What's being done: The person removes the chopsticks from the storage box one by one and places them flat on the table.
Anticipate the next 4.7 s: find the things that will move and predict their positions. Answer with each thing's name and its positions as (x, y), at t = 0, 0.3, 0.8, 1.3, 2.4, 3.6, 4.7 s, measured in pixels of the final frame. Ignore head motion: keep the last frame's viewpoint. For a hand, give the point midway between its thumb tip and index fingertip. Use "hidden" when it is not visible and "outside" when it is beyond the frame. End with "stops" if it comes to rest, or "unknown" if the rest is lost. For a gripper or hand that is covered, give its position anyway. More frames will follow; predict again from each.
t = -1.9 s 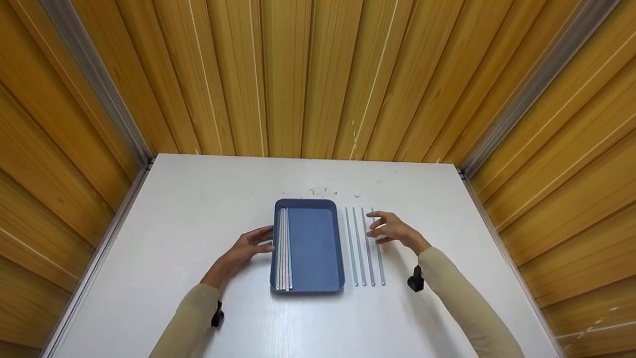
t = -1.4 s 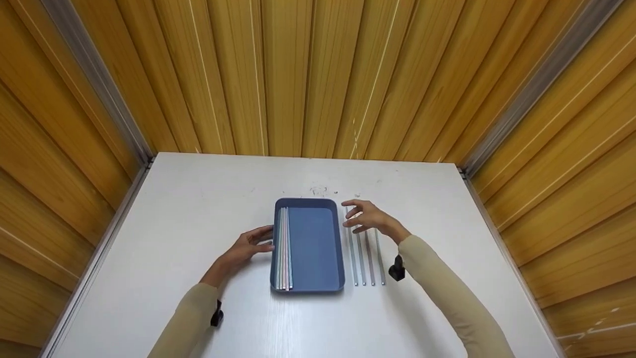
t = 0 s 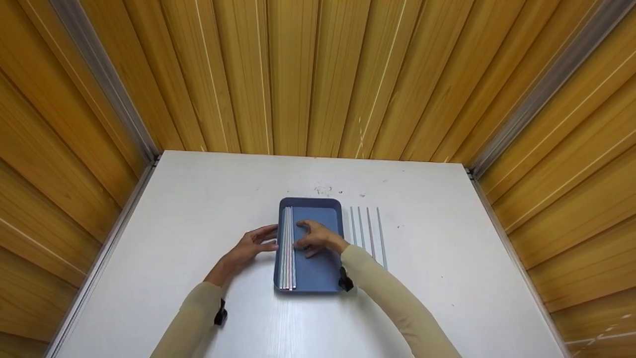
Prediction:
light blue chopstick: (293, 248) (293, 248) (299, 246) (302, 245) (310, 237) (346, 234) (382, 242)
right hand: (301, 239) (298, 241) (301, 241) (304, 239) (313, 230) (352, 225) (387, 232)

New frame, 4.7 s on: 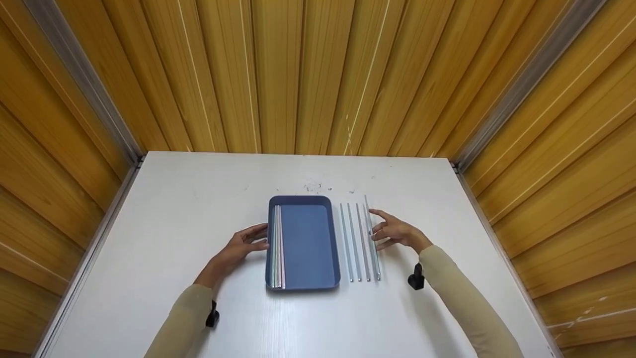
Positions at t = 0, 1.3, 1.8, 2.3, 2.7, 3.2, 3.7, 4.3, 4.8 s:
light blue chopstick: (372, 237) (383, 243) stops
right hand: (377, 227) (388, 237) (389, 237) (367, 220) (332, 219) (306, 236) (290, 239) stops

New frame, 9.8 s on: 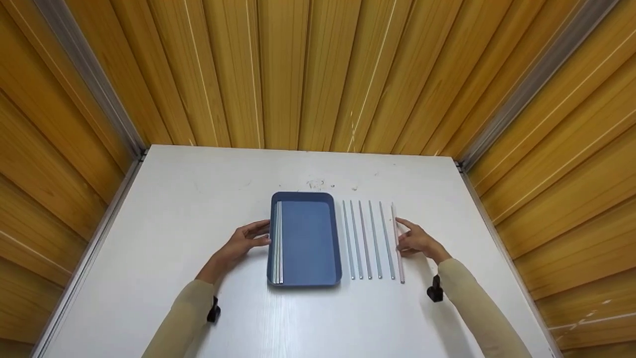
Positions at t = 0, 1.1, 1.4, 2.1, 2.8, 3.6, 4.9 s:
right hand: (402, 236) (408, 234) (399, 227) (356, 217) (310, 224) (286, 234) (288, 235)

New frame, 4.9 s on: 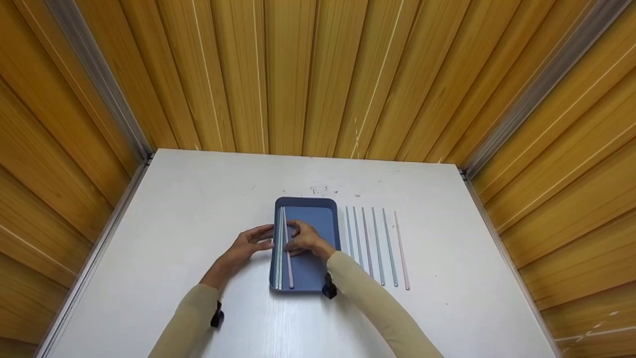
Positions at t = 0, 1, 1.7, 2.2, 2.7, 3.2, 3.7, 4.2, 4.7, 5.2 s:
pink chopstick: (287, 248) (297, 243) (309, 240) (322, 237) (341, 235) (360, 233) (387, 228) (406, 244) (412, 251) (412, 249)
right hand: (291, 240) (301, 236) (310, 229) (325, 226) (342, 224) (365, 218) (390, 219) (407, 233) (414, 241) (414, 242)

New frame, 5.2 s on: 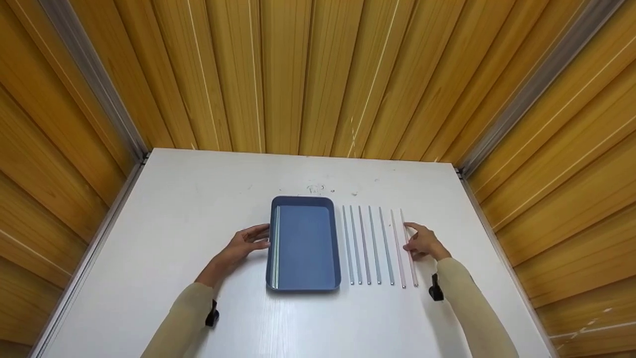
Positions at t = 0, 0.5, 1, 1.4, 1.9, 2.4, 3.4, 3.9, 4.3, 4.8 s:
right hand: (411, 240) (410, 230) (383, 217) (355, 219) (331, 228) (299, 242) (285, 238) (288, 237) (289, 243) (293, 241)

